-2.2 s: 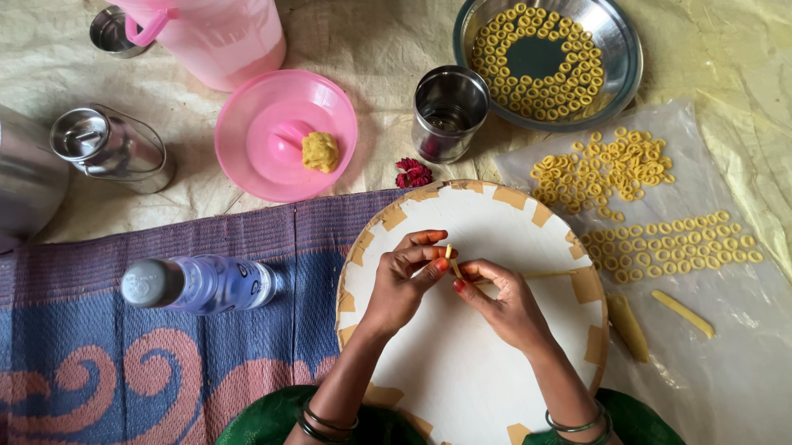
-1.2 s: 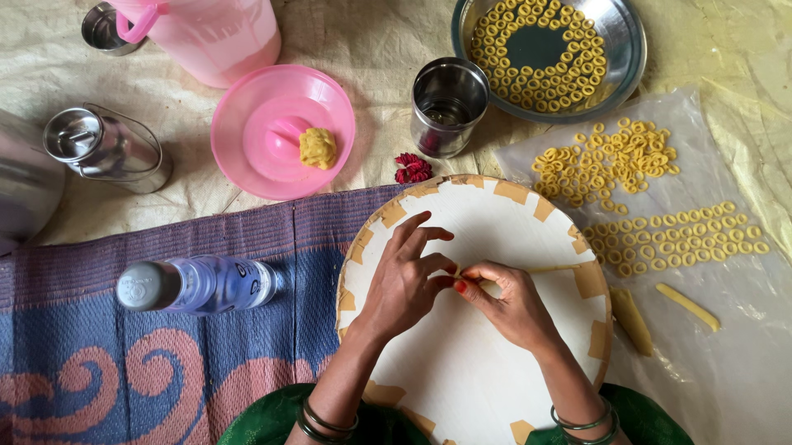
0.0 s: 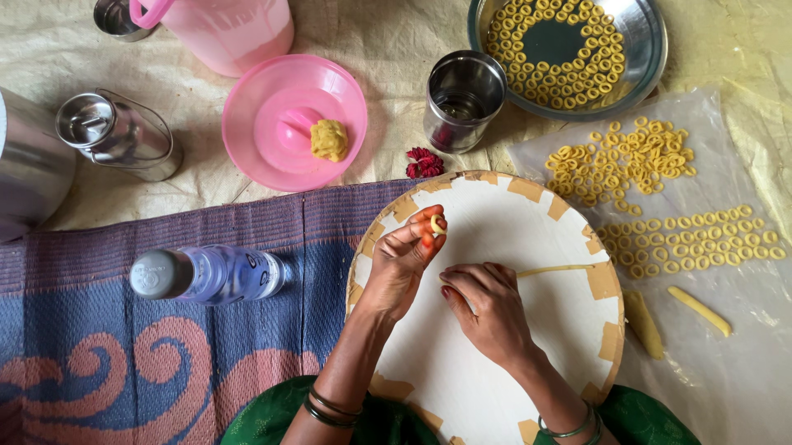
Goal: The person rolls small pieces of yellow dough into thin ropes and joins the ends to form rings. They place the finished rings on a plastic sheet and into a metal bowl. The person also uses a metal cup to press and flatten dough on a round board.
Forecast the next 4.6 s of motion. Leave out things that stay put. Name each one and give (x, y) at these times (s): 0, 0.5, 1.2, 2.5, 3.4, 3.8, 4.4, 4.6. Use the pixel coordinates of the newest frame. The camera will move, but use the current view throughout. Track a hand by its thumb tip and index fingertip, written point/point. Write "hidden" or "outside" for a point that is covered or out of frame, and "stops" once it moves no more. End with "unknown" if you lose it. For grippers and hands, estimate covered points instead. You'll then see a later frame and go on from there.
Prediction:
thin yellow dough rope: (530, 271) (529, 271) (531, 271) (538, 267) (563, 271) (563, 271) (504, 280) (504, 273)
yellow dough ring: (437, 224) (434, 229) (436, 222) (429, 228) (477, 264) (534, 224) stops
left hand: (432, 239)/(438, 231) (440, 244)/(440, 233) (432, 241)/(440, 229) (437, 244)/(437, 232) (469, 274)/(477, 260) (455, 259)/(463, 244) (449, 251)/(455, 238) (464, 271)/(468, 268)
right hand: (446, 291)/(442, 275) (451, 287)/(448, 275) (455, 284)/(451, 270) (459, 280)/(457, 267) (487, 267)/(469, 253) (536, 240)/(532, 203) (483, 291)/(482, 281) (499, 278)/(496, 262)

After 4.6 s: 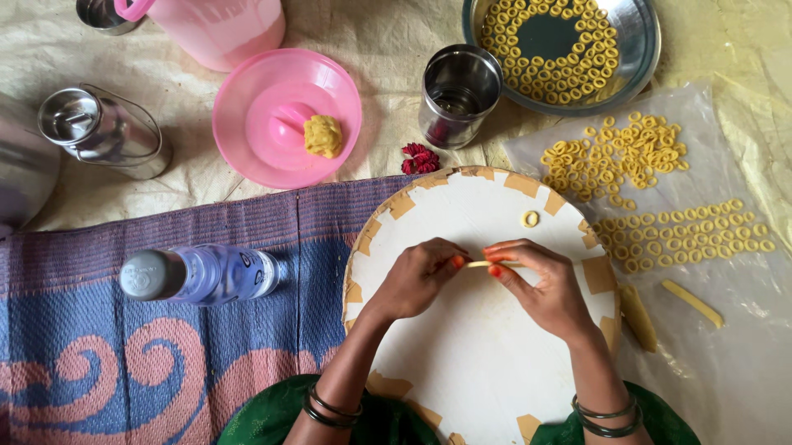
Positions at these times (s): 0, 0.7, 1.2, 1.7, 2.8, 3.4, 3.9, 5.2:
thin yellow dough rope: (497, 263) (490, 260) (500, 265) (500, 268) (488, 276) (488, 281) stops
yellow dough ring: hidden hidden (473, 246) (475, 256) (438, 224) (438, 225) (434, 219) (549, 224)
left hand: (457, 264)/(462, 261) (457, 247)/(473, 244) (469, 263)/(473, 245) (464, 270)/(473, 254) (444, 240)/(443, 234) (431, 230)/(436, 236) (434, 235)/(438, 221) (448, 239)/(449, 232)
right hand: (492, 271)/(489, 254) (471, 268)/(469, 256) (474, 274)/(466, 272) (474, 277)/(471, 280) (462, 273)/(460, 260) (460, 274)/(456, 260) (461, 273)/(457, 260) (547, 226)/(556, 216)

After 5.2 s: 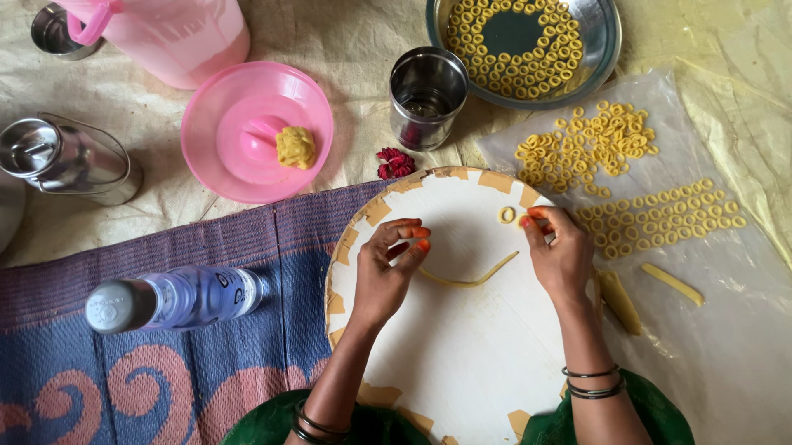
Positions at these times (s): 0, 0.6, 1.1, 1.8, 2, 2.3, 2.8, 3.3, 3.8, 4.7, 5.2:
thin yellow dough rope: (470, 283) (453, 283) (478, 259) (455, 263) (453, 270) (464, 275) (469, 277) (473, 281) (430, 283) stops
yellow dough ring: hidden hidden hidden hidden hidden (456, 255) (454, 263) (429, 231) (416, 234) (423, 223) (419, 232)
left hand: (427, 243)/(428, 235) (410, 239)/(416, 232) (447, 271)/(453, 274) (438, 252)/(450, 257) (446, 258)/(454, 256) (451, 272)/(458, 255) (445, 277)/(450, 264) (424, 242)/(437, 236) (422, 245)/(425, 240) (410, 236)/(423, 230) (402, 234)/(423, 230)
right hand: (524, 222)/(532, 211) (457, 294)/(456, 286) (485, 266)/(482, 255) (455, 277)/(449, 268) (454, 283)/(449, 278) (464, 284)/(456, 282) (457, 283)/(461, 284) (450, 271)/(451, 261) (435, 286)/(431, 271) stops

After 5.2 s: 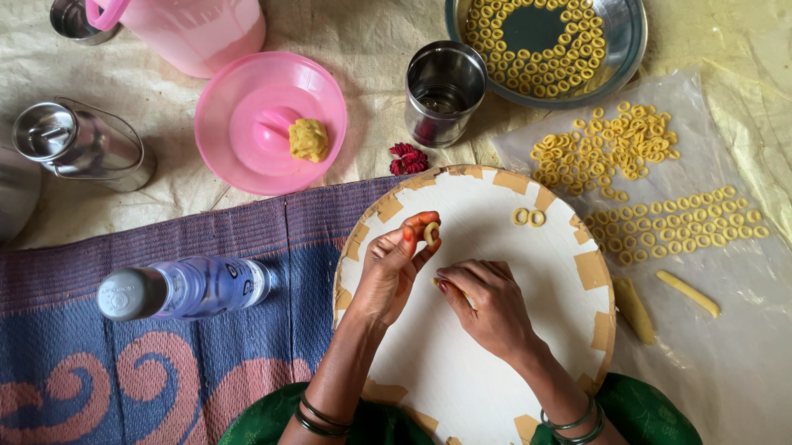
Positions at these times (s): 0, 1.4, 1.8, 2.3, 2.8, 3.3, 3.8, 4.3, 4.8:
thin yellow dough rope: (441, 282) (474, 292) (474, 292) (464, 284) (479, 260) (464, 248) (472, 274) (471, 274) (472, 265)
yellow dough ring: (432, 232) (582, 212) (558, 218) stops
left hand: (413, 233)/(434, 230) (453, 255)/(458, 241) (443, 247)/(451, 236) (451, 258)/(459, 248) (463, 271)/(469, 273) (450, 255)/(463, 261) (456, 272)/(465, 256) (448, 274)/(455, 260) (458, 265)/(460, 256)
right hand: (445, 286)/(440, 272) (577, 225)/(581, 194) (524, 238)/(524, 228) (477, 291)/(481, 278) (495, 266)/(489, 256) (471, 271)/(466, 259) (469, 280)/(461, 282) (467, 281)/(462, 278) (474, 268)/(465, 260)

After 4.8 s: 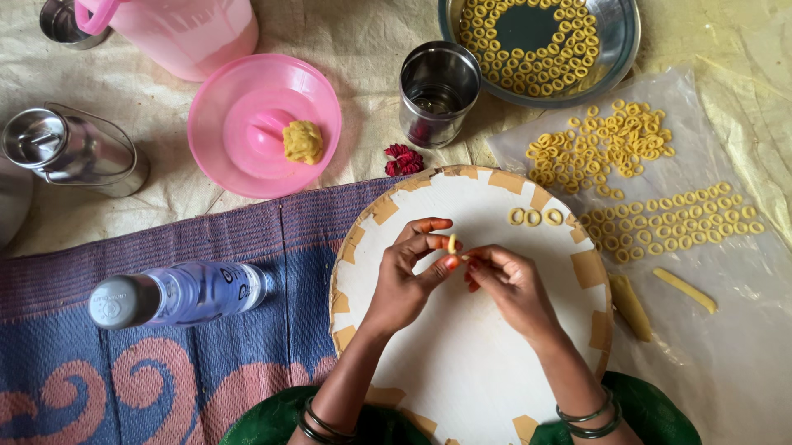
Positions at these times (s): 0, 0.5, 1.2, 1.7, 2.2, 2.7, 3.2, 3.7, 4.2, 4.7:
thin yellow dough rope: (470, 263) (464, 265) (451, 269) (440, 271) (440, 271) (440, 271) (440, 271) (440, 271) (444, 266) hidden
yellow dough ring: (452, 245) (435, 236) (436, 230) (440, 237) (469, 260) (569, 222) (566, 228) (562, 235) stops
left hand: (457, 264)/(459, 254) (437, 251)/(444, 241) (421, 240)/(437, 239) (419, 232)/(449, 230) (462, 259)/(464, 269) (440, 245)/(445, 240) (395, 216)/(410, 220) (394, 215)/(407, 215) (343, 205)/(353, 195) (330, 206)/(344, 193)
right hand: (473, 267)/(463, 258) (465, 271)/(457, 264) (452, 276)/(444, 254) (448, 280)/(445, 262) (470, 268)/(461, 248) (572, 230)/(568, 210) (515, 241)/(516, 232) (468, 267)/(467, 257) (438, 206)/(446, 162) (406, 221)/(408, 168)

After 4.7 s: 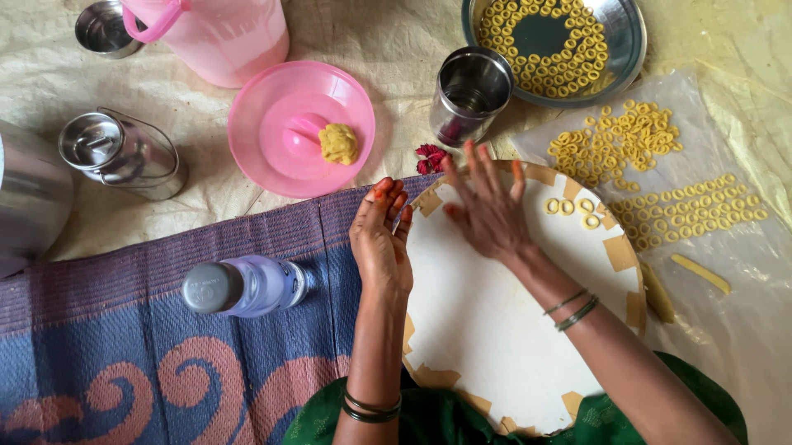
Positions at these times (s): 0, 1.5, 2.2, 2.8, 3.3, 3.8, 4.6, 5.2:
thin yellow dough rope: hidden (484, 244) (535, 237) (520, 233) (513, 226) (518, 227) (496, 213) (493, 215)
left hand: (377, 194)/(387, 182) (388, 195)/(402, 184) (466, 210)/(478, 207) (500, 244)/(502, 248) (499, 240)/(506, 246) (506, 242)/(514, 237) (487, 234)/(488, 229) (487, 239)/(484, 231)
right hand: (442, 210)/(444, 159) (489, 255)/(486, 246) (545, 252)/(536, 239) (522, 248)/(512, 234) (511, 248)/(510, 235) (511, 253)/(516, 233) (643, 212)/(599, 270) (562, 245)/(531, 295)

